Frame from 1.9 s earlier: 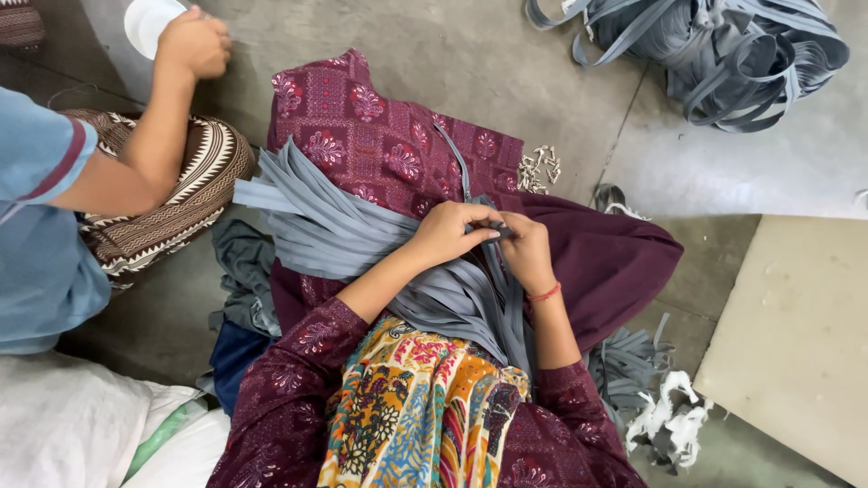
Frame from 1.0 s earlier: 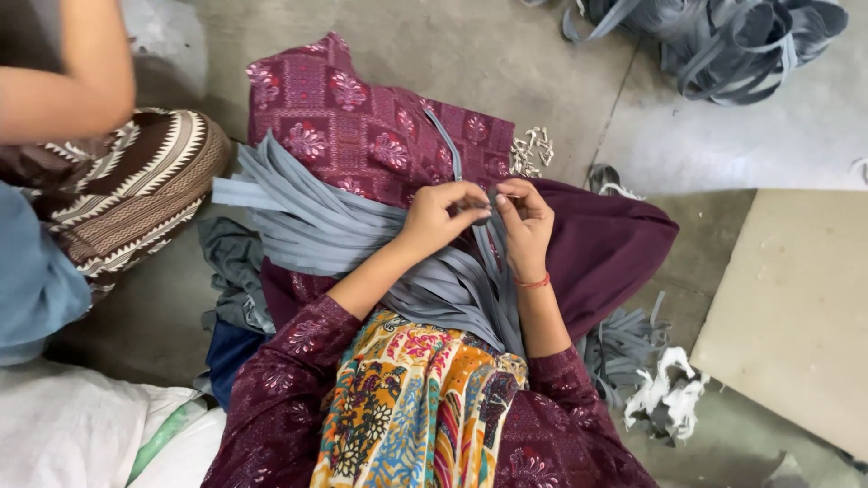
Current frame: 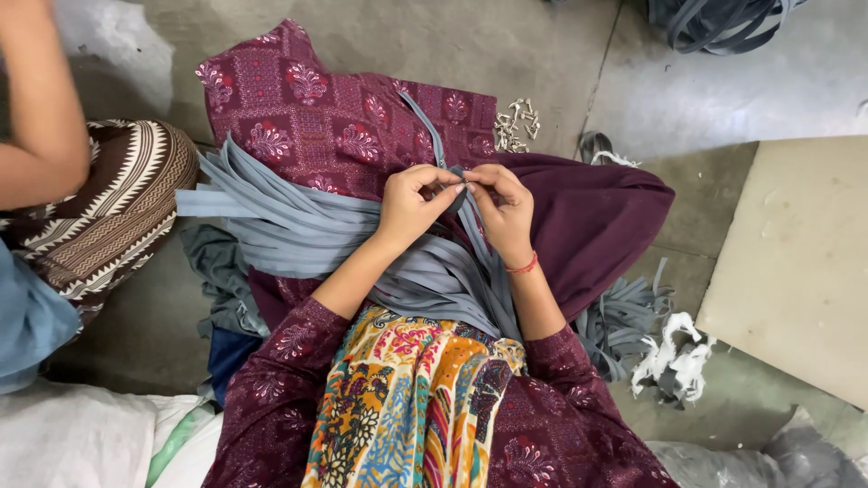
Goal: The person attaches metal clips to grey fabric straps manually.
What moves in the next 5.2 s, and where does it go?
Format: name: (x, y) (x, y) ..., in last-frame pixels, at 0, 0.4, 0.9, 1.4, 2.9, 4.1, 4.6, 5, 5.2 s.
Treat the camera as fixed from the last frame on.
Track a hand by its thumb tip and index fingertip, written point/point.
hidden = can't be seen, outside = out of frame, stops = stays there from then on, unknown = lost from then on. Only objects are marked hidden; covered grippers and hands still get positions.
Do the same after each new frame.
grey zipper strap: (471, 228) (470, 228) (459, 214) (459, 211) (467, 213) (471, 216) stops
small metal slider clip: (465, 182) (463, 178) (451, 178) (447, 173) (452, 180) stops

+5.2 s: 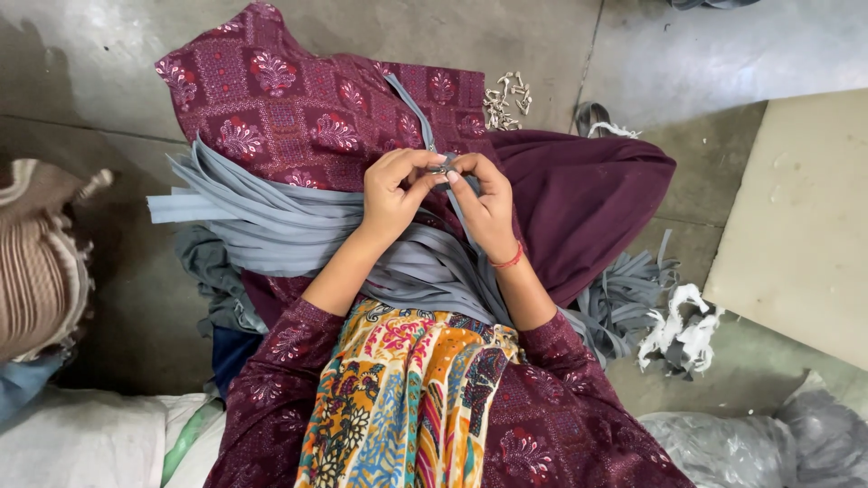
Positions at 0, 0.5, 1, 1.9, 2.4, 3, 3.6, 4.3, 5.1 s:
grey zipper strap: (456, 206) (466, 213) (489, 217) (458, 163) (433, 133) stops
grey zipper strap: hidden hidden hidden hidden hidden (419, 194) (442, 214) (437, 214) (467, 230)
small metal slider clip: (439, 168) (455, 172) (488, 188) (477, 185) (438, 134) stops
left hand: (444, 176)/(439, 159) (448, 180)/(446, 163) (455, 187)/(458, 179) (335, 116)/(331, 107) (403, 214)/(408, 218) (358, 115)/(377, 105) (427, 164)/(424, 173) (426, 162)/(432, 163) (436, 182)/(426, 175)
right hand: (451, 175)/(450, 176) (460, 176)/(460, 173) (468, 179)/(476, 179) (471, 193)/(470, 200) (420, 192)/(422, 190) (454, 230)/(459, 229) (429, 164)/(430, 151) (436, 173)/(439, 172) (499, 125)/(510, 121)

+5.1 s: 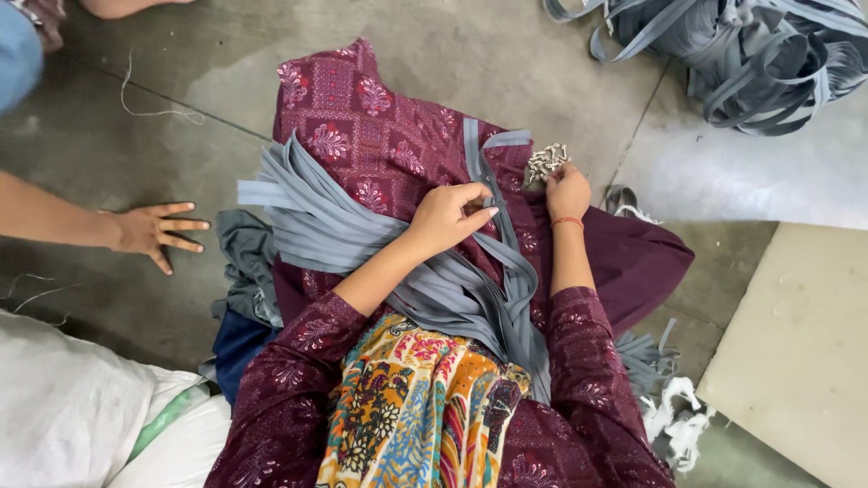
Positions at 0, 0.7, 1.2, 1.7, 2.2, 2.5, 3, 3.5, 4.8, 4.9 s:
grey zipper strap: (513, 260) (525, 260) (516, 263) (508, 260) (508, 258) (513, 242) (510, 241) (506, 239) (503, 235) (501, 233)
small metal slider clip: hidden (542, 200) (510, 217) (512, 220) (513, 213) (514, 209) (517, 211) (510, 213) (512, 200) (504, 206)
left hand: (494, 211)/(485, 203) (508, 220)/(502, 208) (509, 234)/(505, 219) (506, 230)/(503, 220) (508, 226)/(507, 218) (506, 217)/(499, 210) (499, 219)/(498, 211) stops
right hand: (544, 177)/(554, 176) (539, 197)/(540, 196) (519, 221)/(517, 213) (518, 228)/(516, 218) (514, 227)/(512, 222) (522, 212)/(523, 202) (524, 213)/(528, 206) (513, 219)/(513, 210) (511, 205)/(521, 196) (517, 204)/(525, 199)

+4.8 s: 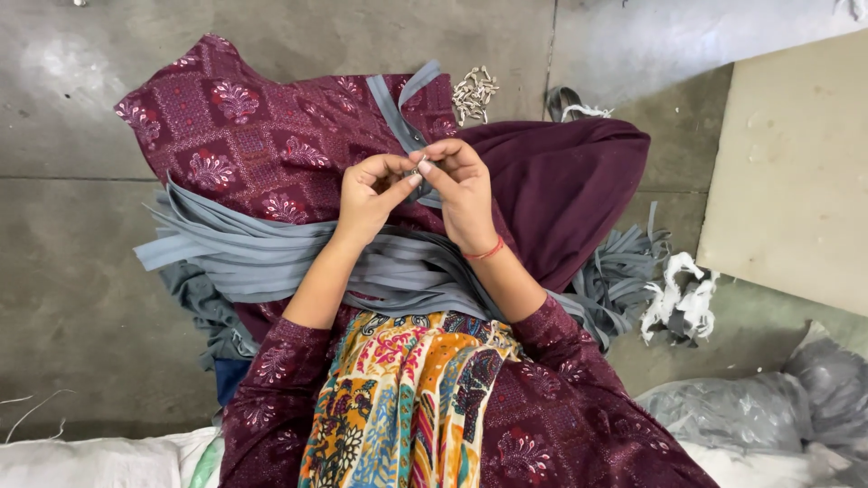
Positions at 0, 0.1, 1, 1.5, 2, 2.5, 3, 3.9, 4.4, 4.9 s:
grey zipper strap: (430, 198) (428, 197) (420, 193) (419, 194) (406, 187) (413, 188) (417, 189) (418, 185) stops
small metal slider clip: (423, 160) (420, 168) (416, 175) (410, 171) (399, 170) (402, 171) stops
right hand: (424, 165)/(430, 152) (430, 162)/(436, 154) (425, 163)/(433, 157) (414, 159)/(411, 140) (408, 180)/(411, 177) (412, 179)/(419, 178) stops

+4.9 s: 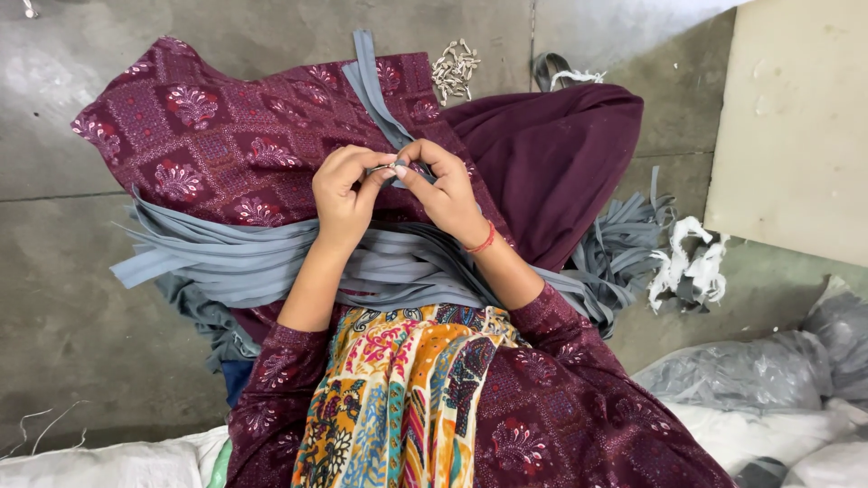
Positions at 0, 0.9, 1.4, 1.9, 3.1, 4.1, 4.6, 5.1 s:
grey zipper strap: (410, 176) (426, 203) (397, 201) (416, 174) (429, 95) stops
grey zipper strap: hidden hidden hidden hidden (381, 190) (485, 168) (489, 172) (467, 211)
small metal slider clip: (389, 167) (405, 189) (396, 183) (436, 184) hidden hidden hidden hidden
left hand: (391, 167)/(388, 157) (401, 193)/(399, 182) (388, 183)/(377, 185) (286, 146)/(285, 145) (268, 133)/(292, 108) (400, 153)/(403, 142) (406, 152)/(411, 152) (404, 153)/(415, 147)
right hand: (399, 169)/(404, 168) (413, 188)/(427, 176) (398, 183)/(407, 208) (442, 184)/(447, 197) (415, 213)/(416, 207) (415, 159)/(417, 152) (416, 162)/(422, 161) (421, 155)/(425, 148)

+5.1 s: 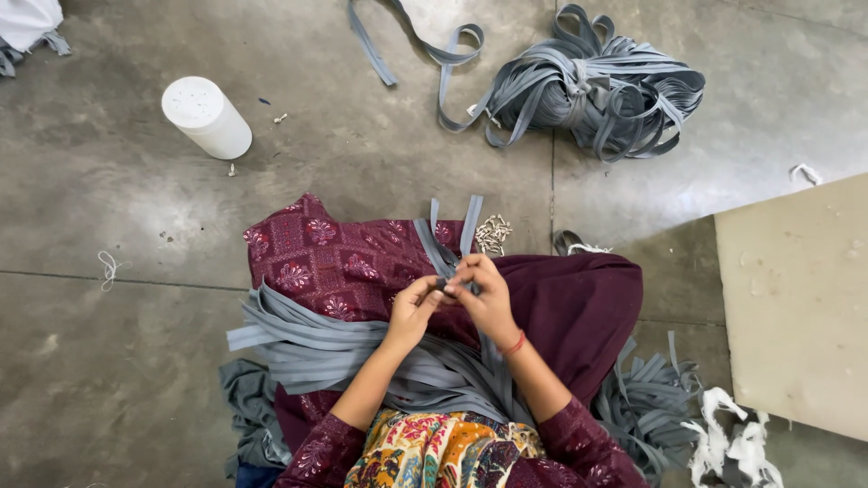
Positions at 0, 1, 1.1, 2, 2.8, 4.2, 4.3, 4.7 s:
left hand: (437, 289)/(446, 285) (448, 299)/(448, 293) (448, 299)/(448, 293) (445, 294)/(443, 287) (458, 303)/(457, 293) (450, 299)/(443, 295) (449, 303)/(445, 299) (443, 299)/(441, 295)
right hand: (451, 290)/(455, 285) (483, 246)/(490, 241) (481, 249)/(491, 243) (468, 287)/(467, 281) (469, 290)/(468, 287) (461, 293)/(459, 285) stops

